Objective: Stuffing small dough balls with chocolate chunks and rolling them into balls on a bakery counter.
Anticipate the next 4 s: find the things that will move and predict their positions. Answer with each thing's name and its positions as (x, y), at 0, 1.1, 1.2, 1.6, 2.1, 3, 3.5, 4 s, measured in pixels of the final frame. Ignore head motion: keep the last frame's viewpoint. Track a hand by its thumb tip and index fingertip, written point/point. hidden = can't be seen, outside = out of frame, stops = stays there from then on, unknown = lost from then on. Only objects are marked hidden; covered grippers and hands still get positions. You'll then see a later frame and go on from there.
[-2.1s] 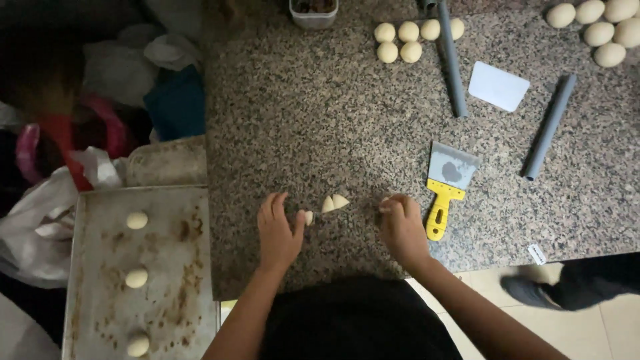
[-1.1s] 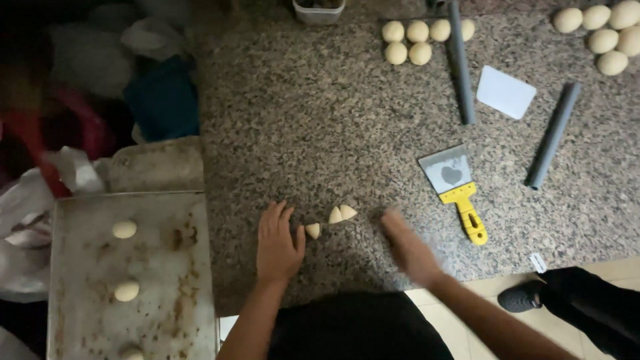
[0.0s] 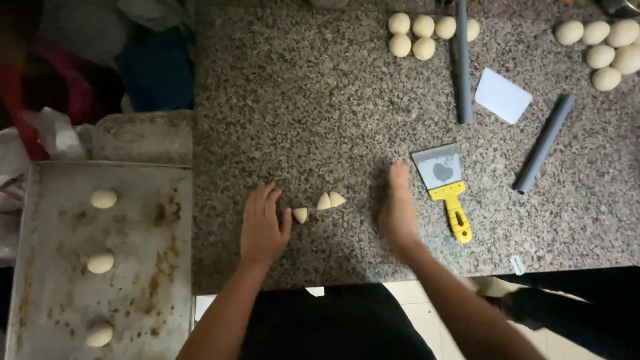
yellow-handled metal scraper: (447, 190) (447, 190) (447, 190) (447, 190) (447, 190) (447, 190) (452, 207) (428, 258)
left hand: (290, 209)/(280, 192) (288, 207)/(278, 191) (287, 207)/(278, 192) (287, 206)/(278, 190) (286, 207)/(277, 192) (377, 243)/(371, 227) (377, 239)/(370, 224) (369, 237)/(367, 222)
right hand: (394, 218)/(395, 176) (381, 228)/(382, 189) (380, 213)/(387, 172) (373, 200)/(382, 165) (374, 258)/(414, 206) (413, 239)/(419, 218) (458, 239)/(461, 213) (429, 257)/(434, 246)

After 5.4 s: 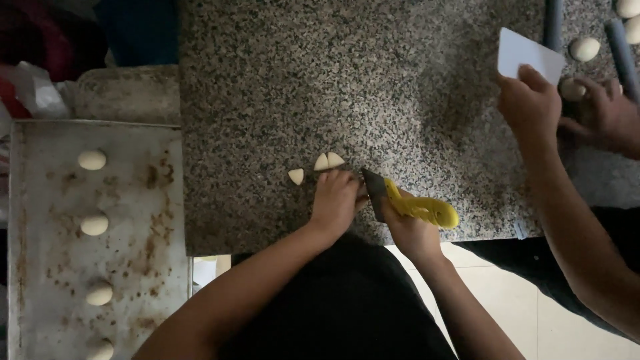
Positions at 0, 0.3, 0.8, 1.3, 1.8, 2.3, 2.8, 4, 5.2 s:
small dough ball: hidden hidden (360, 192) (357, 193) (383, 203) (392, 238) (393, 234) (398, 242) (394, 232)
yellow-handled metal scraper: (398, 200) (395, 196) (384, 190) (429, 165) (438, 174) stops
left hand: (369, 190)/(359, 188) (372, 193)/(356, 192) (367, 198)/(350, 192) (363, 198)/(358, 185) (383, 206)/(386, 193) (395, 240)/(401, 222) (397, 241)/(402, 219) (390, 257)/(388, 228) (387, 244)/(390, 224)
right hand: (374, 203)/(383, 194) (372, 201)/(380, 190) (366, 192)/(372, 184) (429, 177)/(423, 139) (390, 226)/(393, 189) (395, 247)/(399, 233) (404, 240)/(409, 222) (393, 269)/(406, 220) (402, 242)/(404, 237)

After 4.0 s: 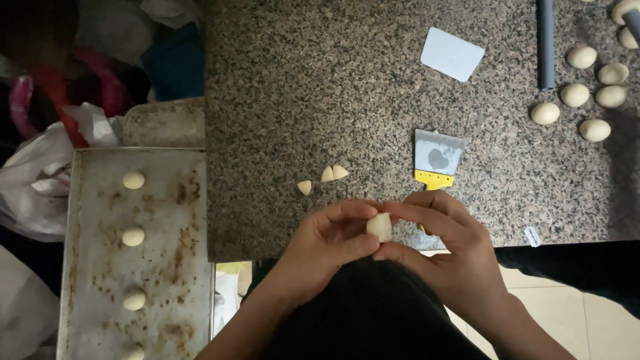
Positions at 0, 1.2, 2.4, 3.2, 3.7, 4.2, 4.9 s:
left hand: (373, 241)/(372, 216) (370, 229)/(372, 212) (372, 225)/(374, 210) (373, 230)/(387, 217) (376, 232)/(388, 214) (377, 229)/(387, 214) (378, 232)/(399, 218)
right hand: (378, 253)/(386, 207) (384, 228)/(384, 222) (392, 232)/(386, 234) (386, 244)/(393, 229) (391, 230)/(394, 226) (392, 229)/(394, 225) (397, 246)/(410, 227)

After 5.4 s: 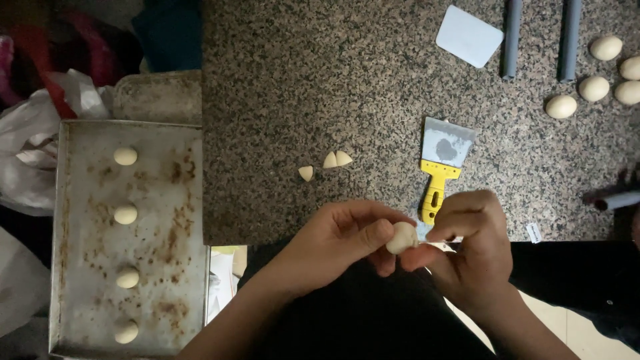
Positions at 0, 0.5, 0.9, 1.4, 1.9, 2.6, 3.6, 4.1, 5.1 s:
small dough ball: (402, 237) (406, 234) (406, 241) (402, 244) (402, 236) (409, 238) (403, 252) (394, 231) (185, 194)
left hand: (393, 228)/(411, 226) (403, 234)/(422, 227) (404, 235)/(420, 238) (399, 221)/(408, 253) (399, 216)/(422, 218) (406, 242)/(430, 225) (407, 233)/(409, 262) (395, 252)/(406, 216) (190, 205)/(193, 182)
right hand: (412, 256)/(428, 231) (405, 253)/(437, 229) (412, 256)/(428, 243) (408, 268)/(424, 238) (409, 256)/(422, 240) (420, 261)/(438, 234) (403, 287)/(434, 228) (380, 263)/(385, 224) (297, 239)/(298, 179)

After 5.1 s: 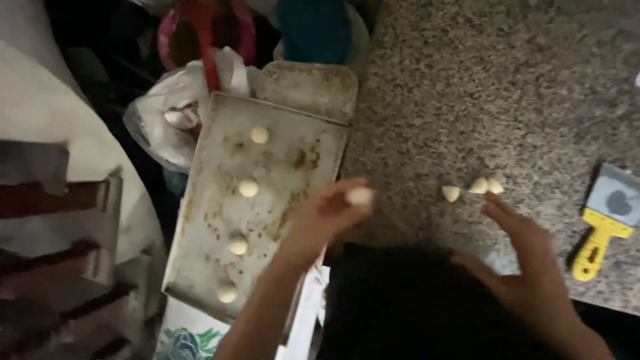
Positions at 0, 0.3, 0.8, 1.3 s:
small dough ball: (360, 196) (252, 144) (270, 136) (269, 138)
left hand: (367, 209)/(367, 186) (260, 152)/(255, 140) (263, 140)/(276, 134) (265, 143)/(275, 134)
right hand: (461, 267)/(489, 209) (467, 249)/(482, 218) (454, 253)/(470, 232) (454, 252)/(467, 230)

